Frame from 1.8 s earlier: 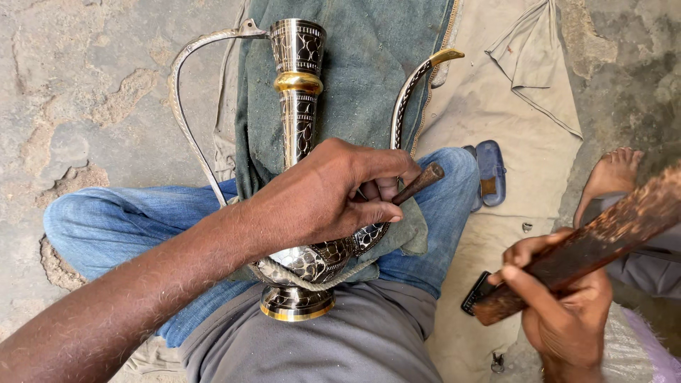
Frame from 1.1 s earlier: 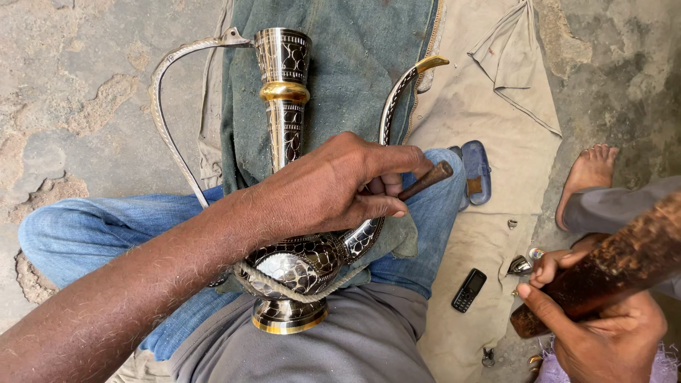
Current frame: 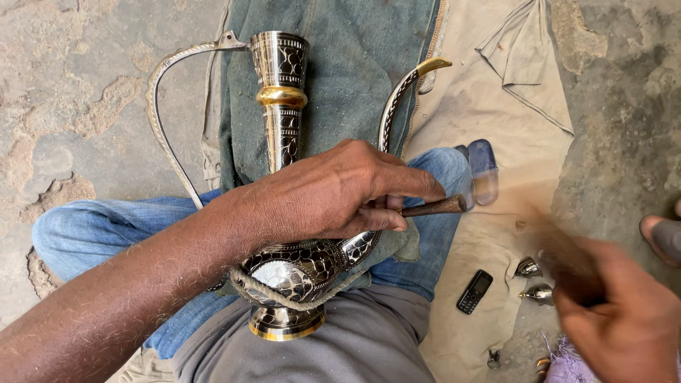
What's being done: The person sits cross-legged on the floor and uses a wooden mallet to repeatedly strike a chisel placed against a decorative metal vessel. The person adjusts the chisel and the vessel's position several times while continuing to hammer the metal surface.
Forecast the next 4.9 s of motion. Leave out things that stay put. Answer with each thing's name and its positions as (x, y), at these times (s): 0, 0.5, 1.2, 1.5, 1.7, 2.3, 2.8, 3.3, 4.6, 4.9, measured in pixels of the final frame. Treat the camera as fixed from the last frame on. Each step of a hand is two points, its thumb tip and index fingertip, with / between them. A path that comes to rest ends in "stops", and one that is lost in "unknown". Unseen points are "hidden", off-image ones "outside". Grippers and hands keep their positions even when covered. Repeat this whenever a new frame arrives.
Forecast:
wooden mallet: (553, 250) (620, 266) (637, 268) outside (536, 229) (512, 344) (572, 266) (592, 166) (560, 209) (502, 229)
metal chisel: (434, 207) (435, 211) (434, 209) (420, 209) (396, 209) (401, 192) (406, 175) (418, 175) (421, 189) (419, 191)
left hand: (404, 232)/(445, 196) (405, 238)/(443, 205) (407, 231)/(447, 196) (405, 230)/(432, 206) (378, 234)/(409, 203) (366, 206)/(368, 165) (394, 212)/(418, 163) (408, 206)/(426, 159) (409, 214)/(433, 169) (400, 216)/(423, 172)
right hand: (549, 279)/(566, 243) (554, 271)/(567, 246) (555, 268)/(590, 243) (566, 277)/(611, 244) (544, 288)/(573, 270) (428, 318)/(448, 313) (499, 281)/(528, 243) (544, 234)/(566, 204) (526, 248)/(544, 229) (522, 252)/(537, 227)

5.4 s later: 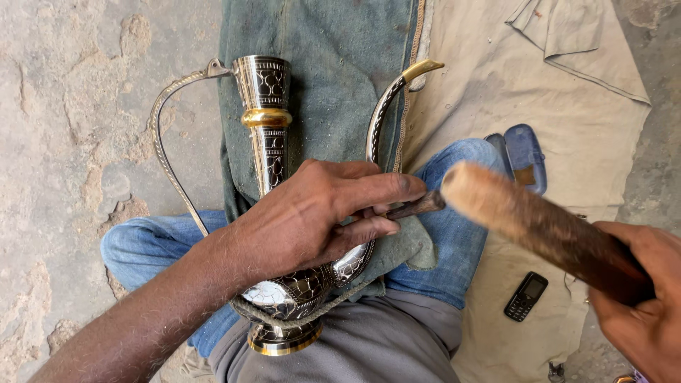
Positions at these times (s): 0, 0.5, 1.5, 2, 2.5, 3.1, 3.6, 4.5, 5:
wooden mallet: (548, 232) (614, 293) (557, 257) (612, 252) (540, 257) (545, 255) (632, 238) (570, 250) (653, 252)
metal chisel: (417, 206) (435, 195) (441, 209) (440, 211) (441, 209) (441, 206) (442, 202) stops
engraved metal vessel with handle and spout: (271, 176) (269, 154) stops
left hand: (401, 231)/(426, 183) (405, 230)/(438, 190) (410, 235)/(458, 195) (408, 238)/(458, 198) (408, 234)/(453, 196) (412, 233)/(459, 191) (409, 232)/(455, 188) (415, 226)/(449, 184) (416, 230)/(458, 186)
right hand: (585, 272)/(594, 244) (527, 329)/(555, 284) (535, 310)/(559, 276) (532, 296)/(553, 279) (533, 316)/(556, 295) (541, 309)/(562, 284) (552, 288)/(570, 275) (548, 304)/(575, 267) (555, 301)/(581, 266)

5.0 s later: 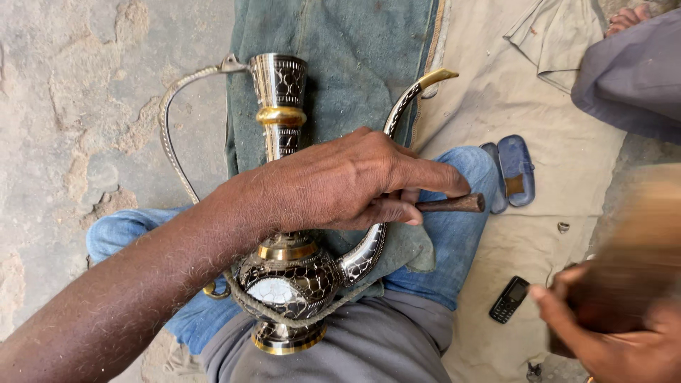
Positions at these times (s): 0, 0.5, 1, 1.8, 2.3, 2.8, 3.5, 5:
wooden mallet: (633, 261) (491, 289) (578, 290) (508, 324) (548, 331) (514, 322) (581, 337) (589, 264)
metal chisel: (451, 204) (408, 256) (421, 282) (427, 282) (428, 287) (430, 278) (433, 285) (390, 225)
engraved metal vessel with handle and spout: (283, 150) (284, 182) (284, 186) stops
left hand: (426, 233)/(469, 193) (395, 277)/(417, 239) (404, 304)/(459, 282) (397, 299)/(451, 275) (401, 304)/(461, 286) (389, 291)/(448, 273) (399, 295)/(454, 280) (379, 262)/(383, 224)
right hand: (542, 304)/(567, 272) (462, 314)/(469, 286) (480, 334)/(503, 314) (479, 363)/(512, 346) (476, 360)/(496, 348) (481, 356)/(509, 331) (491, 350)/(516, 340) (535, 333)/(556, 297)

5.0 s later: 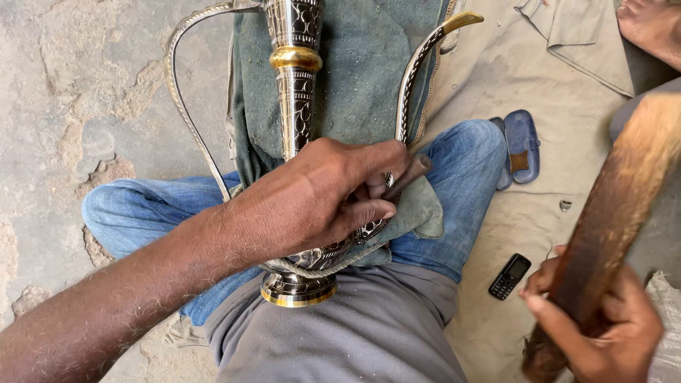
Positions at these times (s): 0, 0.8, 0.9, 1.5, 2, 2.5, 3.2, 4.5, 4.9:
wooden mallet: (601, 229) (537, 194) (607, 157) (621, 166) (626, 171) (615, 185) (624, 221) (538, 240) (666, 260)
metal chisel: (406, 179) (409, 184) (410, 183) (411, 189) (416, 191) (418, 196) (418, 194) (426, 208) (429, 209)
left hand: (395, 216)/(399, 178) (392, 219)/(419, 165) (395, 221)/(418, 171) (392, 224)/(419, 169) (402, 216)/(429, 166) (399, 222)/(428, 178) (392, 229)/(430, 181) (398, 234)/(444, 199) (397, 233)/(445, 201)
right hand: (543, 299)/(566, 262) (569, 242)/(576, 203) (562, 241)/(566, 219) (556, 233)/(571, 196) (569, 247)/(590, 239) (544, 255)/(559, 237) (552, 265)/(567, 247) (550, 283)/(563, 251) (561, 272)/(584, 267)

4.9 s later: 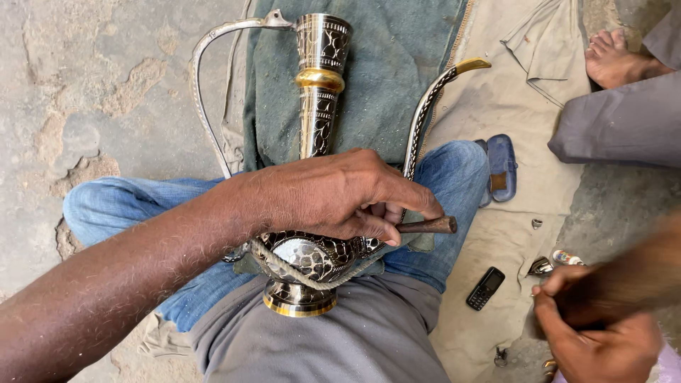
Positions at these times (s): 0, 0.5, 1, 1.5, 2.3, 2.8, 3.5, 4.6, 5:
wooden mallet: (623, 279) (622, 265) (601, 312) (594, 294) (532, 259) (623, 264) (515, 249) (529, 253) (532, 253)
metal chisel: (428, 227) (427, 230) (436, 200) (426, 206) (432, 224) (435, 226) (438, 219) stops
left hand: (397, 247)/(443, 220) (400, 248)/(446, 223) (419, 223)/(453, 182) (406, 237)/(435, 199) (407, 246)/(451, 217) (403, 247)/(451, 220) (414, 242)/(458, 217) (416, 243)/(458, 210) (421, 244)/(459, 211)
right hand: (534, 287)/(555, 283) (549, 297)/(573, 281) (574, 305)/(549, 276) (521, 311)/(548, 269) (548, 300)/(565, 268) (544, 286)/(566, 264) (544, 298)/(552, 260) (542, 289)/(557, 259) (545, 285)/(562, 259)

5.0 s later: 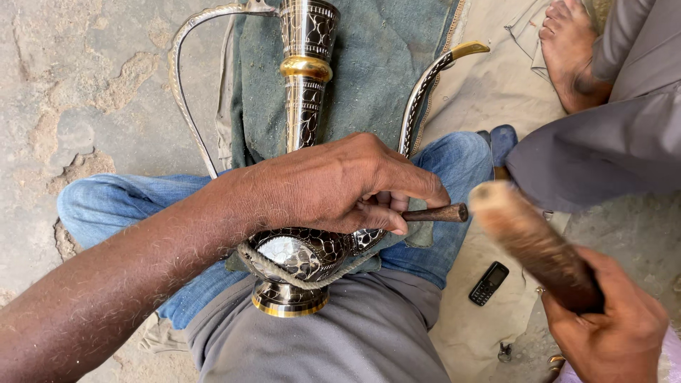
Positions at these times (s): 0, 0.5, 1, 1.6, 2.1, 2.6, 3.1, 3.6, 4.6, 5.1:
wooden mallet: (535, 248) (539, 239) (540, 245) (599, 214) (621, 218) (646, 223) (566, 228) (580, 227) (541, 242) (551, 211)
metal chisel: (435, 214) (437, 211) (433, 212) (434, 207) (437, 186) (440, 198) (437, 202) (441, 202) (438, 202) (454, 187)
left hand: (414, 241)/(455, 205) (412, 238)/(451, 205) (413, 239)/(455, 201) (404, 238)/(443, 200) (420, 224)/(438, 182) (418, 228)/(451, 186) (417, 232)/(455, 190) (413, 233)/(451, 195) (418, 232)/(459, 194) (434, 216)/(458, 176)
right hand: (549, 281)/(568, 254) (541, 289)/(557, 259) (561, 288)/(569, 251) (547, 275)/(556, 249) (549, 273)/(566, 251) (572, 284)/(586, 255) (571, 282)/(592, 243) (568, 281)/(593, 245) (569, 282)/(582, 255) (556, 271)/(566, 234)

